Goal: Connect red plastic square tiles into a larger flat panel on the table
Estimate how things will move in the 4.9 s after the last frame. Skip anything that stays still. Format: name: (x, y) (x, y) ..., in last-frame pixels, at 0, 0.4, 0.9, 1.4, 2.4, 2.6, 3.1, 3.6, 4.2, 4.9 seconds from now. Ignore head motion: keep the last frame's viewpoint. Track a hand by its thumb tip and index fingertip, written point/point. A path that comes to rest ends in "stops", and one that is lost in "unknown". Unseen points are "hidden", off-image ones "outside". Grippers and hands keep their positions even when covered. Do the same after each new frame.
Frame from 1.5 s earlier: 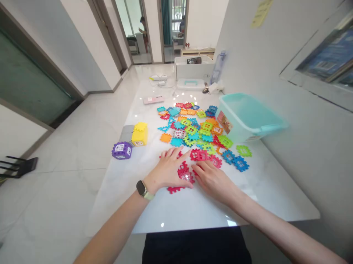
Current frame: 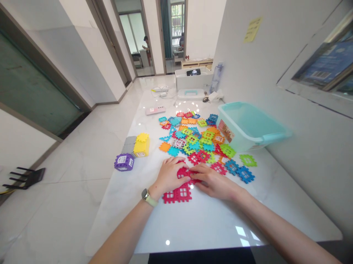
red tile panel: (178, 186) (177, 184) (179, 190) (178, 190) (176, 184) (176, 187) (177, 189) (170, 186) (172, 188) (175, 188)
red square window tile: (194, 180) (193, 180) (195, 187) (195, 188) (180, 198) (174, 202) (175, 203) (168, 200) (169, 202) (170, 203)
red square window tile: (203, 156) (203, 156) (212, 166) (196, 176) (194, 197) (192, 209) (193, 208) (182, 204) (182, 204) (183, 210)
red square window tile: (218, 168) (218, 168) (218, 168) (218, 168) (219, 168) (213, 169) (201, 179) (195, 176) (194, 183) (196, 188)
left hand: (189, 178)/(189, 169) (188, 179)/(190, 165) (190, 189)/(190, 168) (191, 185)/(192, 172) (185, 187)/(180, 164) (185, 195)/(186, 169) (184, 195)/(187, 171) (177, 191)/(180, 170) (186, 186)/(186, 169) (190, 188)/(188, 171)
right hand: (197, 183)/(189, 183) (196, 177)/(189, 172) (205, 168)/(200, 164) (198, 180)/(190, 180) (214, 172)/(217, 169) (213, 172)/(211, 170) (200, 180)/(198, 180) (199, 178)/(196, 178) (197, 190)/(189, 187) (193, 171)/(186, 168)

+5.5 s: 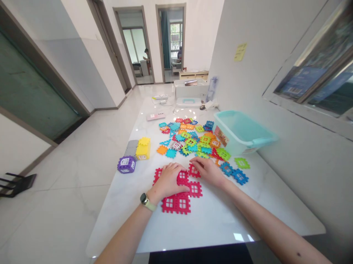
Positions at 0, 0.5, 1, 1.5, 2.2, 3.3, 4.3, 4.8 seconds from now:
red square window tile: (169, 203) (169, 203) (169, 202) (169, 203) (159, 191) hidden hidden hidden
red square window tile: (183, 204) (182, 203) (183, 202) (183, 204) (168, 202) (162, 200) (163, 200) (160, 200)
red square window tile: (195, 189) (195, 188) (194, 188) (195, 189) (187, 202) (178, 214) (178, 215) (174, 214)
red square window tile: (194, 170) (194, 173) (194, 174) (194, 175) (195, 192) (192, 211) (193, 212) (189, 211)
left hand: (189, 190)/(187, 173) (189, 187)/(188, 171) (189, 188)/(188, 172) (189, 187)/(191, 177) (171, 165)/(174, 163) (184, 189)/(188, 177) (186, 190)/(188, 179) (181, 190)/(184, 174)
right hand: (193, 162)/(189, 164) (193, 172)/(187, 169) (192, 173)/(187, 175) (194, 174)/(187, 173) (200, 166)/(195, 167) (211, 155)/(212, 153) (199, 142)/(196, 138) (192, 144)/(191, 145)

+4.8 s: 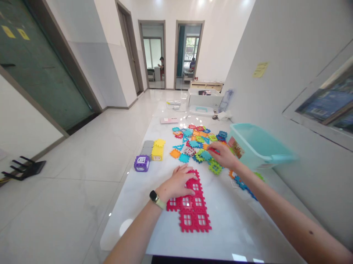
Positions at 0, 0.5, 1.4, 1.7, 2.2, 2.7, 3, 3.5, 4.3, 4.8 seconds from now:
red square window tile: (212, 149) (205, 180) (207, 185) (206, 188) (208, 188) (208, 187) (206, 188) stops
red square window tile: hidden hidden hidden hidden hidden hidden hidden hidden (189, 140) (200, 134)
left hand: (195, 196)/(199, 181) (193, 195)/(198, 176) (189, 194)/(202, 184) (185, 189)/(201, 183) (187, 190)/(202, 187) (195, 194)/(204, 193) (195, 193)/(205, 192) (196, 193)/(205, 191) (196, 193)/(206, 192) (198, 201)/(203, 191)
right hand: (208, 152)/(205, 153) (209, 187)/(201, 178) (210, 192)/(204, 186) (209, 194)/(202, 187) (210, 196)/(203, 188) (208, 191)/(202, 184) (220, 145)/(217, 143) (211, 141)/(211, 136) (188, 149)/(187, 141) (200, 130)/(195, 130)

